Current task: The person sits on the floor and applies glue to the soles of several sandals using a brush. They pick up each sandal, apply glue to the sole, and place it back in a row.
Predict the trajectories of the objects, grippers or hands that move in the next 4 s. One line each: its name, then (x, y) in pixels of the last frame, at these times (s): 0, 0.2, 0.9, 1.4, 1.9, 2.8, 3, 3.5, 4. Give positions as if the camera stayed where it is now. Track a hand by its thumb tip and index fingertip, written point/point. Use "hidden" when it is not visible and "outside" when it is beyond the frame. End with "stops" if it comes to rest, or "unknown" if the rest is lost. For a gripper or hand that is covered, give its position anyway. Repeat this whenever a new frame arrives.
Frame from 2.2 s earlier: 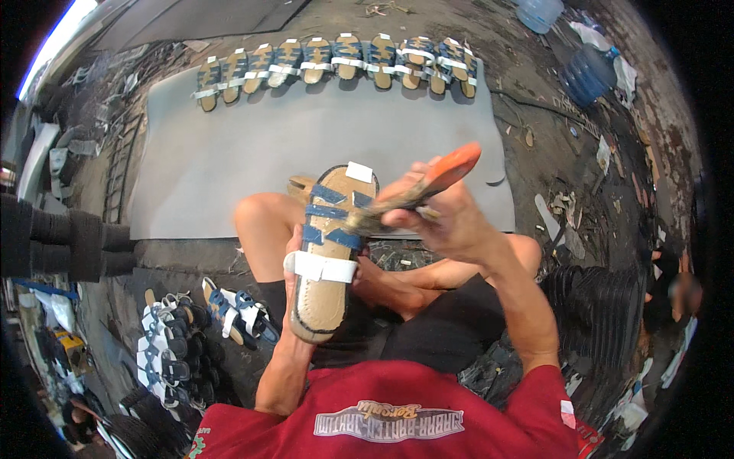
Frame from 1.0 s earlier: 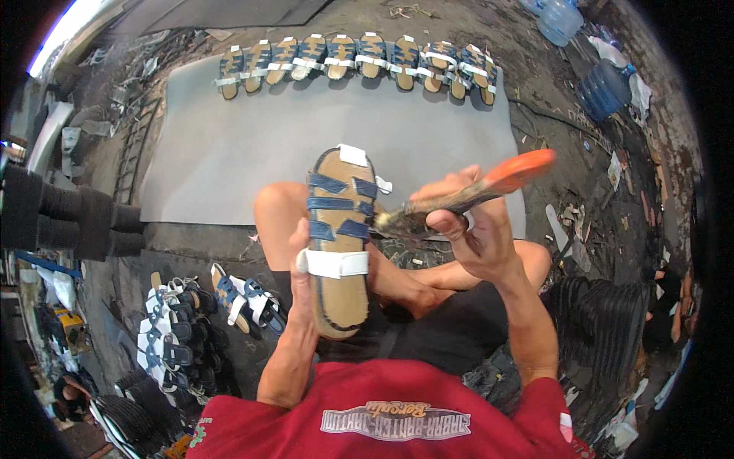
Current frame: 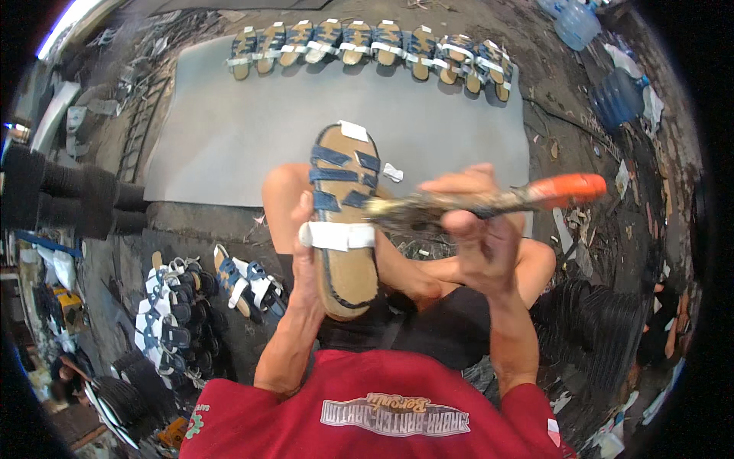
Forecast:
sandal with blue and white straps: (344, 218) (346, 207) (332, 198) (339, 200) (340, 198) (376, 210) (367, 211) (360, 212) (381, 241)
orange-handled glue brush: (484, 203) (426, 199) (465, 205) (417, 252) (453, 221) (439, 192) (445, 198) (463, 195) (429, 182)
wooden shoe last: hidden hidden hidden hidden hidden (356, 270) (345, 266) (339, 262) (354, 293)
left hand: (297, 196)/(349, 185) (298, 195)/(340, 173) (292, 180)/(331, 168) (295, 183)/(336, 168) (289, 185)/(330, 166) (339, 185)/(367, 178) (335, 187)/(369, 185) (336, 189)/(367, 188) (347, 220)/(379, 213)
right hand: (424, 220)/(420, 196) (384, 225)/(382, 212) (432, 228)/(425, 209) (395, 282)/(399, 249) (422, 236)/(414, 222) (400, 209)/(399, 190) (407, 210)/(411, 189) (417, 207)/(416, 194) (394, 197)/(395, 183)

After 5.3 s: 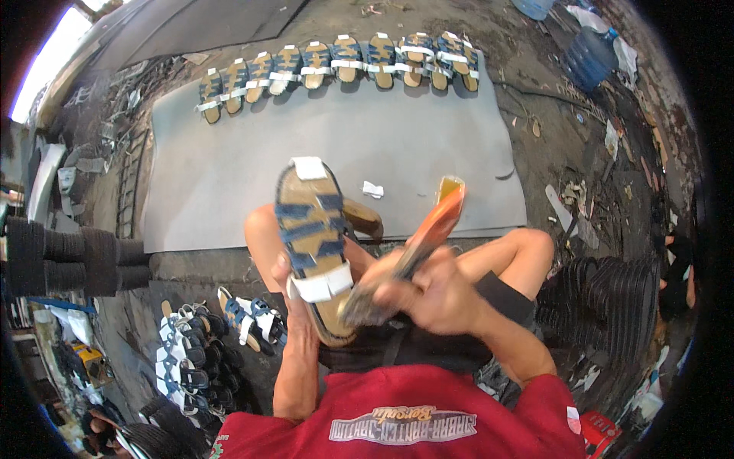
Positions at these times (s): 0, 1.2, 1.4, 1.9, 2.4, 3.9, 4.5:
sandal with blue and white straps: (317, 247) (384, 201) (377, 167) (354, 50) (367, 54) (379, 51) (379, 51)
orange-handled glue brush: (404, 264) (470, 198) stops
wooden shoe last: hidden (423, 239) (429, 215) (437, 233) (439, 227) (471, 252) (412, 253)
left hand: (271, 254)/(308, 230) (363, 205)/(377, 191) (346, 161)/(365, 152) (340, 42)/(342, 43) (355, 48)/(358, 49) (229, 270)/(246, 277) (243, 304)/(220, 321)
right hand: (388, 268)/(382, 253) (425, 243)/(425, 218) (450, 233)/(446, 211) (477, 243)/(461, 232) (474, 240)/(461, 227) (484, 287)/(442, 248) (429, 284)/(411, 252)

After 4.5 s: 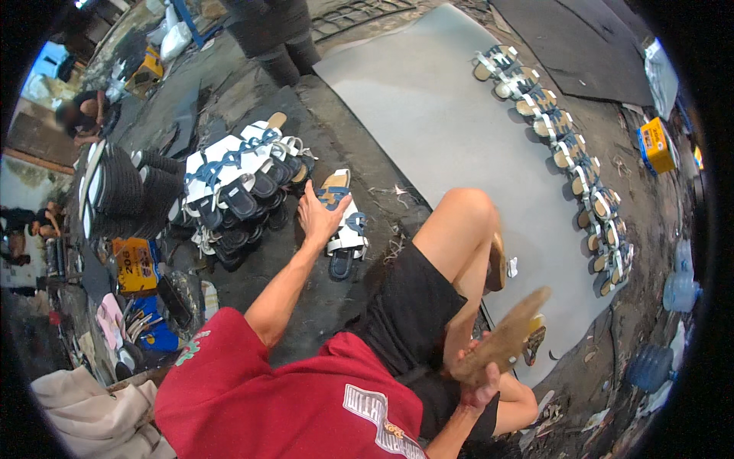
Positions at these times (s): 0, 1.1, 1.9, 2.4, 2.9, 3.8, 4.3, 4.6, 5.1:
orange-handled glue brush: (534, 342) (534, 342) (534, 342) (534, 342) (534, 342) (528, 345) (533, 354) (562, 352) (555, 347)
wooden shoe last: (502, 339) (497, 327) (478, 292) (503, 309) (485, 315) (451, 325) (450, 327) (454, 330) hidden
sandal with blue and white straps: (333, 195) (524, 262) (492, 254) (515, 279) (484, 298) (476, 292) (475, 290) (478, 294) (484, 303)
left hand: (348, 201)/(312, 184) (519, 228)/(540, 254) (497, 255)/(501, 260) (504, 265)/(513, 249) (500, 254)/(521, 281) (494, 253)/(522, 298) (492, 253)/(521, 291) (498, 252)/(526, 288) (493, 255)/(511, 296)
right hand: (491, 368)/(497, 335) (485, 355)/(512, 331) (489, 293)/(513, 277) (524, 313)/(527, 292) (521, 349)/(515, 346) (535, 346)/(527, 339) (542, 354)/(532, 341) (558, 342)/(547, 348) (553, 336)/(543, 345)

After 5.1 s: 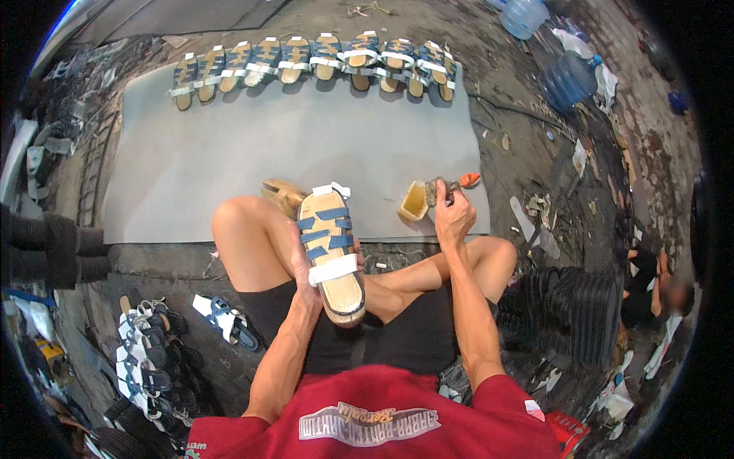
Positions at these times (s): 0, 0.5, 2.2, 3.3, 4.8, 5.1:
orange-handled glue brush: (450, 188) (444, 205) (484, 238) (441, 238) (407, 250) (392, 246)
sandal with blue and white straps: (331, 255) (341, 253) (342, 278) (344, 295) (322, 283) (346, 284)
left hand: (286, 223)/(345, 221) (296, 217)/(347, 217) (282, 278)/(325, 240) (308, 242)/(352, 241) (284, 220)/(331, 224) (314, 221)/(350, 228)
right hand: (437, 184)/(443, 196) (441, 197)/(438, 212) (418, 228)/(426, 217) (375, 260)/(372, 238) (379, 260)/(382, 239) (344, 267)/(341, 239)

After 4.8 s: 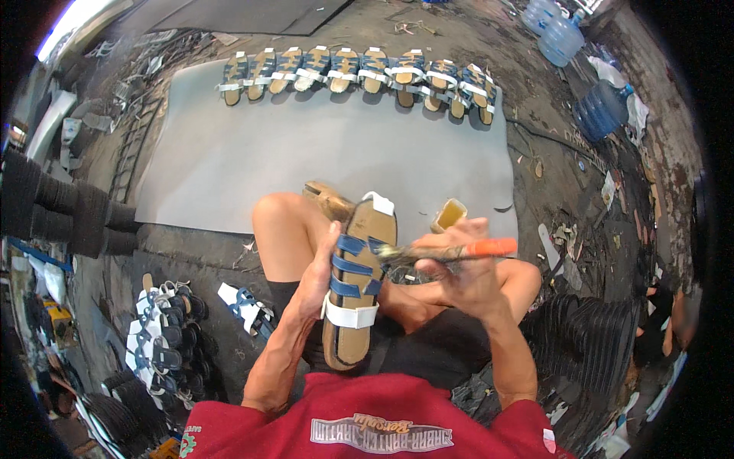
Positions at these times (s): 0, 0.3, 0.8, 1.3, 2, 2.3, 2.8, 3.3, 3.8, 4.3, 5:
orange-handled glue brush: (445, 252) (431, 244) (425, 240) (455, 234) (448, 212) (477, 203) (490, 210) (515, 184) (477, 208) (470, 234) (426, 254)
sandal with blue and white straps: (357, 281) (380, 285) (370, 278) (339, 273) (338, 281) (348, 287) (323, 272) (367, 262) (388, 266) (387, 272) (381, 270)
left hand: (329, 217)/(372, 227) (358, 221)/(389, 233) (343, 229)/(376, 236) (310, 226)/(358, 229) (304, 229)/(352, 230) (303, 244)/(353, 249) (279, 255)/(345, 247) (323, 240)/(374, 241) (357, 237)/(396, 240) (368, 250)/(387, 231) (352, 242)/(375, 236)
right hand: (416, 263)/(420, 244) (384, 264)/(384, 238) (395, 248)/(398, 226) (423, 251)/(425, 233) (432, 222)/(430, 215) (469, 198)/(472, 207) (478, 204)/(477, 219) (535, 179)/(531, 176) (479, 205)/(467, 200) (425, 249)/(436, 224) (391, 269)/(393, 243)

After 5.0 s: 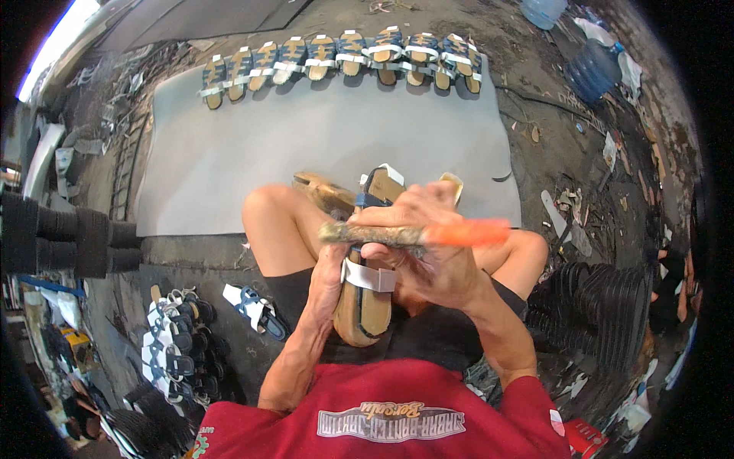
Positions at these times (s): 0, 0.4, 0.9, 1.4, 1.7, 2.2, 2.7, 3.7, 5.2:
orange-handled glue brush: (413, 235) (401, 241) (402, 239) (445, 213) (428, 204) (454, 183) (475, 177) (491, 182) (492, 199)
sandal with blue and white straps: (374, 255) (359, 244) (342, 240) (319, 242) (316, 242) (349, 251) (340, 243) (376, 224) (340, 221)
left hand: (339, 230)/(365, 221) (318, 222)/(351, 215) (299, 221)/(339, 214) (280, 227)/(328, 214) (284, 220)/(335, 219) (307, 228)/(352, 225) (304, 231)/(332, 218) (338, 209)/(374, 207) (294, 222)/(337, 210)
right hand: (376, 254)/(377, 227) (365, 262)/(364, 239) (363, 256)/(362, 234) (395, 237)/(391, 214) (395, 235)/(396, 215) (398, 212)/(394, 191) (467, 171)/(473, 186) (489, 170)/(477, 172) (430, 220)/(429, 204)

